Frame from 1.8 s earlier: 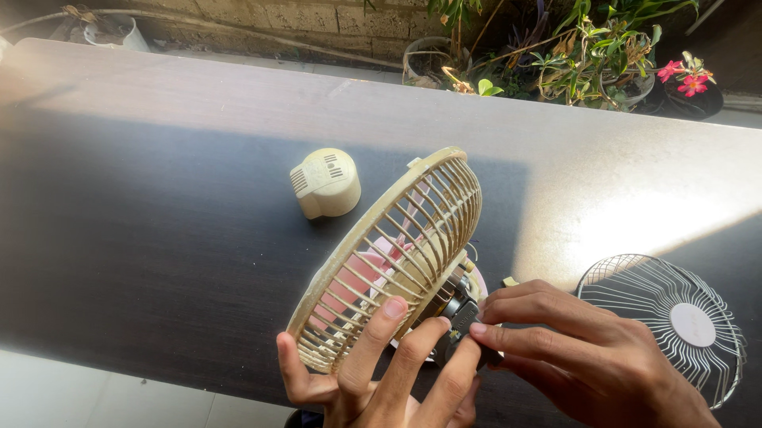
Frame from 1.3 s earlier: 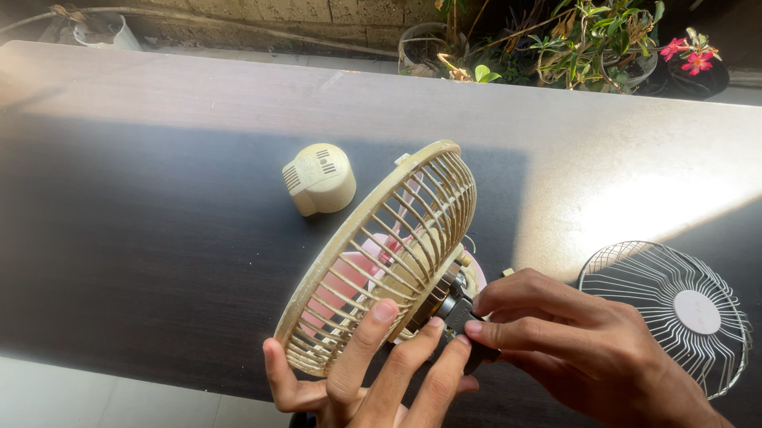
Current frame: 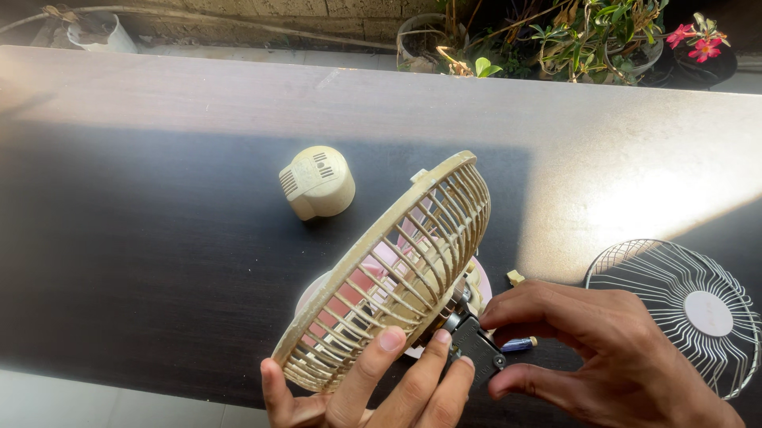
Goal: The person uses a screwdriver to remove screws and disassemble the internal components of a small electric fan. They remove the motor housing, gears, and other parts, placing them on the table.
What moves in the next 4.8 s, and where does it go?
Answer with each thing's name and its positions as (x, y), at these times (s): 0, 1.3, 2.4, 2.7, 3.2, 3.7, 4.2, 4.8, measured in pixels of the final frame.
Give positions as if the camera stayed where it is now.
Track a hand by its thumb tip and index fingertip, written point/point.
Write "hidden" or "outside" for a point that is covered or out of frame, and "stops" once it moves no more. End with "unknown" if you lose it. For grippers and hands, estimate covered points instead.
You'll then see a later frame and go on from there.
small cream fan with pink blades: (395, 276) (387, 253) (385, 253) (387, 259) stops
dark grey gearbox cover: (475, 350) (443, 345) (442, 341) (449, 347) (444, 338) (438, 338) (438, 342) (436, 345)
left hand: (442, 360)/(452, 357) (434, 385)/(443, 376) (442, 370)/(430, 376) (440, 403)/(396, 387) (413, 363)/(446, 354) (420, 363)/(435, 346) (404, 360)/(440, 343) (397, 353)/(428, 335)
right hand: (501, 389)/(485, 329) (500, 368)/(460, 337) (480, 402)/(467, 335) (464, 382)/(483, 334) (465, 360)/(472, 328) (454, 354)/(465, 326) (451, 360)/(463, 329) (459, 359)/(463, 338)

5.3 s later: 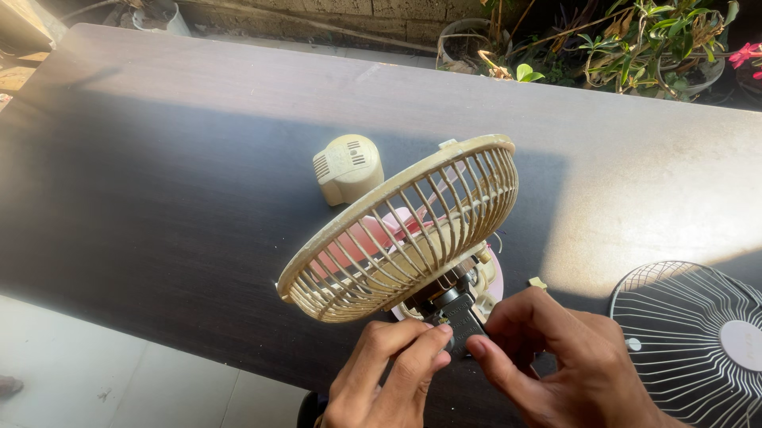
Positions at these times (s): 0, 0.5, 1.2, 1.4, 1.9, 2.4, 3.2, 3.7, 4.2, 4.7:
dark grey gearbox cover: (458, 323) (459, 322) (464, 322) (460, 327) (460, 330) (461, 328) (459, 328) (449, 335) (457, 331) (455, 342)
left hand: (443, 355)/(443, 337) (428, 334)/(435, 334) (443, 342)/(430, 342) (443, 346)/(434, 342) (452, 354)/(425, 345) (440, 364)/(438, 353) (433, 355)/(401, 347) (426, 363)/(404, 349) (433, 369)/(412, 355) (417, 376)/(426, 350)
right hand: (479, 348)/(497, 333) (474, 349)/(497, 338) (476, 346)/(498, 334) (470, 353)/(493, 336) (474, 348)/(497, 336) (474, 348)/(494, 338) (464, 350)/(486, 345) (465, 363)/(487, 356) (468, 360)/(490, 352) (472, 368)/(489, 375)

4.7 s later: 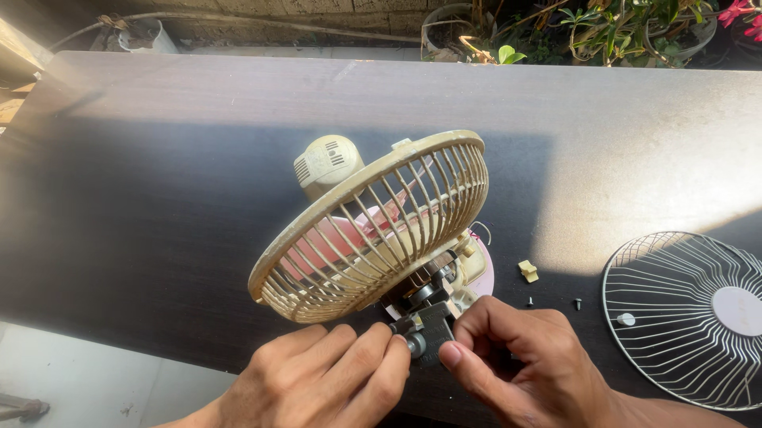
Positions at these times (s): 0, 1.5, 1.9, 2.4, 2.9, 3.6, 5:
dark grey gearbox cover: (426, 329) (447, 331) (459, 339) (459, 344) (453, 382) (444, 361) (421, 332)
cream plastic gear with white shaft: hidden (407, 325) (408, 326) (410, 328) (408, 332) (410, 327) (407, 341)
small white knob: (625, 319) (625, 319) (625, 319) (625, 319) hidden hidden (510, 322)
left hand: (387, 365)/(392, 339) (434, 363)/(411, 385) (438, 365)/(420, 372) (431, 367)/(415, 378) (424, 382)/(413, 379) (417, 379)/(406, 338) (411, 363)/(396, 311)
right hand: (448, 354)/(465, 359) (471, 347)/(490, 352) (462, 351)/(471, 328) (459, 352)/(464, 329) (462, 367)/(467, 343) (484, 344)/(474, 321) (491, 341)/(493, 311)

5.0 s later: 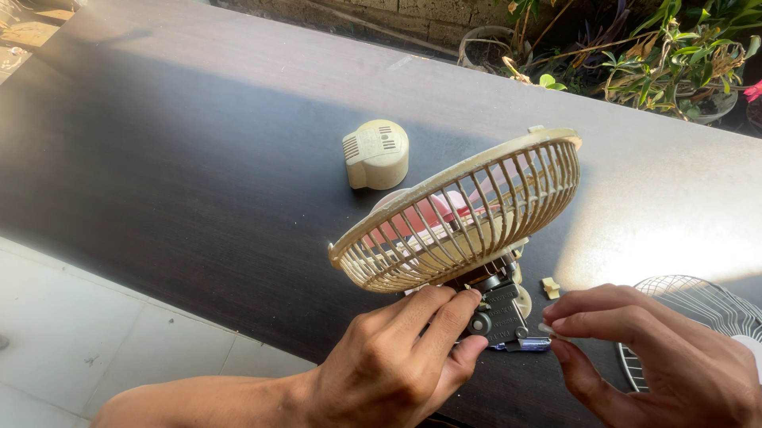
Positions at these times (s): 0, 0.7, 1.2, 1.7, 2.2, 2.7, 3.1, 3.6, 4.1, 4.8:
small cream fan with pink blades: (462, 222) (457, 218) (460, 216) (457, 216) (455, 211) (446, 215) (450, 220) (478, 243) (486, 260) (466, 240)
dark grey gearbox cover: (495, 317) (497, 316) (499, 309) (491, 305) (486, 299) (483, 300) (488, 313) (501, 325) (513, 331) (498, 301)
cream plastic gear with white shaft: (479, 323) hidden hidden hidden hidden hidden (470, 327) (491, 341) hidden hidden
small white knob: (547, 329) (511, 321) (503, 321) (496, 322) (482, 315) (481, 324) (646, 338) stops
left hand: (477, 346)/(474, 292) (487, 357)/(495, 297) (489, 349)/(510, 299) (482, 337)/(522, 299) (492, 339)/(519, 293) (481, 343)/(517, 298) (494, 353)/(464, 303) (495, 368)/(464, 316) (472, 319)/(465, 295) (475, 278)/(464, 258)
right hand: (545, 342)/(554, 313) (539, 350)/(542, 322) (543, 336)/(533, 309) (543, 336)/(531, 308) (537, 334)/(529, 303) (536, 339)/(526, 307) (539, 366)/(503, 317) (541, 369)/(510, 327) (542, 363)/(534, 342) (531, 328)/(497, 295)

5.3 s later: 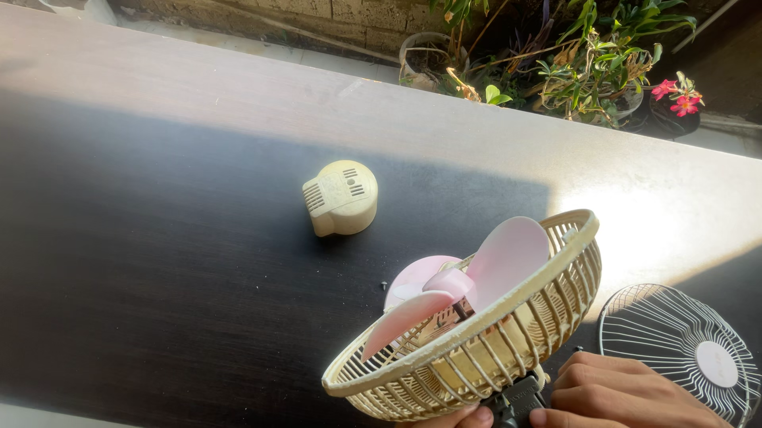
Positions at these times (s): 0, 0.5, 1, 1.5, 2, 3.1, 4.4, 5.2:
small cream fan with pink blades: (476, 323) (483, 326) (478, 318) (474, 317) (467, 311) (458, 305) (461, 305) (475, 310)
dark grey gearbox cover: (519, 404) (525, 409) (525, 414) outside outside outside outside (587, 416)
cream plastic gear with white shaft: hidden hidden (499, 401) (498, 416) (497, 410) (484, 424) (497, 421) (509, 414)
left hand: (498, 390)/(486, 372) (503, 407)/(491, 389) (492, 412)/(479, 395) (489, 427)/(477, 409) outside outside/(469, 421) outside/(499, 407) outside/(512, 412)
right hand: outside/(548, 417) outside/(555, 421) outside/(542, 414) outside outside outside/(604, 423) outside/(592, 423) outside/(593, 398)

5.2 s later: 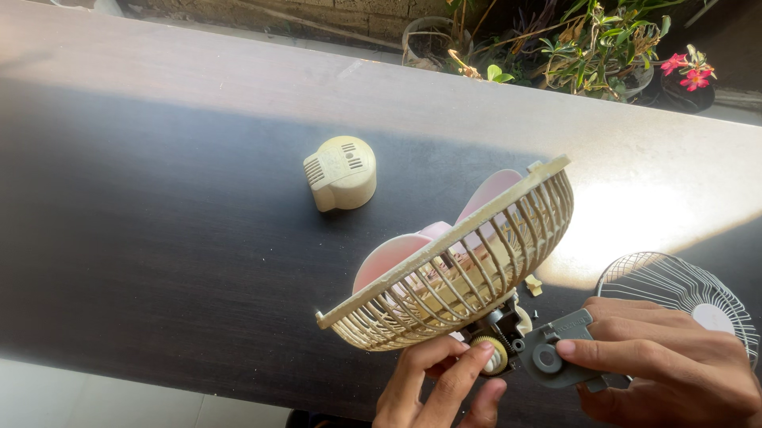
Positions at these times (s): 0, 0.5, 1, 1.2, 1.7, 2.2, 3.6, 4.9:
dark grey gearbox cover: (558, 350) (560, 358) (544, 360) (516, 354) (502, 360) (503, 352) (500, 344) (498, 342)
cream plastic gear with white shaft: (489, 355) (490, 356) (488, 346) (482, 339) (481, 333) hidden (486, 359) hidden
left hand: (500, 386)/(491, 351) (484, 373)/(485, 344) (513, 414)/(479, 353) (517, 404)/(486, 355) (508, 396)/(471, 347) (506, 387)/(475, 355) (499, 385)/(473, 342) (520, 388)/(492, 353)
right hand: (571, 382)/(561, 329) (568, 390)/(562, 334) (547, 389)/(546, 347) (529, 399)/(516, 353) (532, 385)/(531, 357) (542, 380)/(530, 358) (545, 370)/(526, 344) (529, 366)/(535, 349)

